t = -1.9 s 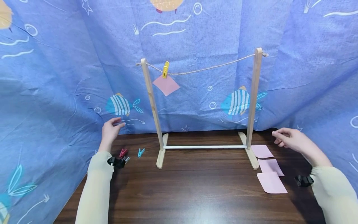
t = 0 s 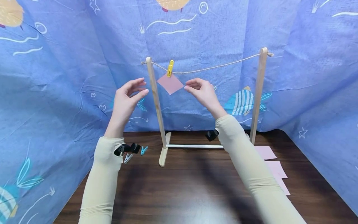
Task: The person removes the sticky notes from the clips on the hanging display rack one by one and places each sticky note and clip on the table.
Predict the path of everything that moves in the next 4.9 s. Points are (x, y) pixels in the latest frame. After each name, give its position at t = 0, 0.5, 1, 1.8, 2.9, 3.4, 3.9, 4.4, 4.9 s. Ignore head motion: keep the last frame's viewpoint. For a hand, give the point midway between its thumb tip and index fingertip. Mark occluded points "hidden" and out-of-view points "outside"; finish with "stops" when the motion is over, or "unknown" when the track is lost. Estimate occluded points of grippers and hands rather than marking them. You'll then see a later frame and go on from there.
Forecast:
yellow clothespin: (170, 68) (170, 68) (171, 68) (171, 70) (171, 67) (169, 63) (167, 62) (167, 60) (167, 58)
pink sticky note: (170, 83) (170, 84) (173, 84) (176, 84) (178, 88) (180, 90) (182, 92) stops
left hand: (145, 84) (160, 66) (172, 60) (173, 68) (169, 63) (166, 60) (163, 59) stops
right hand: (185, 85) (178, 85) (181, 83) (185, 83) (188, 87) (190, 89) (192, 91) stops

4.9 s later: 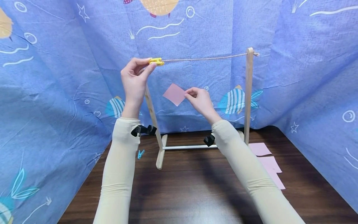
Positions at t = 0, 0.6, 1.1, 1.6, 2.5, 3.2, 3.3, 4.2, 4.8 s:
yellow clothespin: (156, 62) (154, 63) (140, 67) (130, 85) (124, 118) (127, 135) (128, 137) (132, 157) (135, 161)
pink sticky note: (175, 95) (175, 96) (186, 96) (205, 98) (249, 109) (274, 126) (274, 129) (259, 159) (245, 170)
left hand: (153, 61) (151, 62) (136, 65) (129, 80) (124, 115) (126, 133) (127, 136) (132, 156) (135, 160)
right hand: (185, 94) (185, 95) (196, 95) (215, 96) (262, 107) (290, 126) (290, 129) (271, 155) (253, 164)

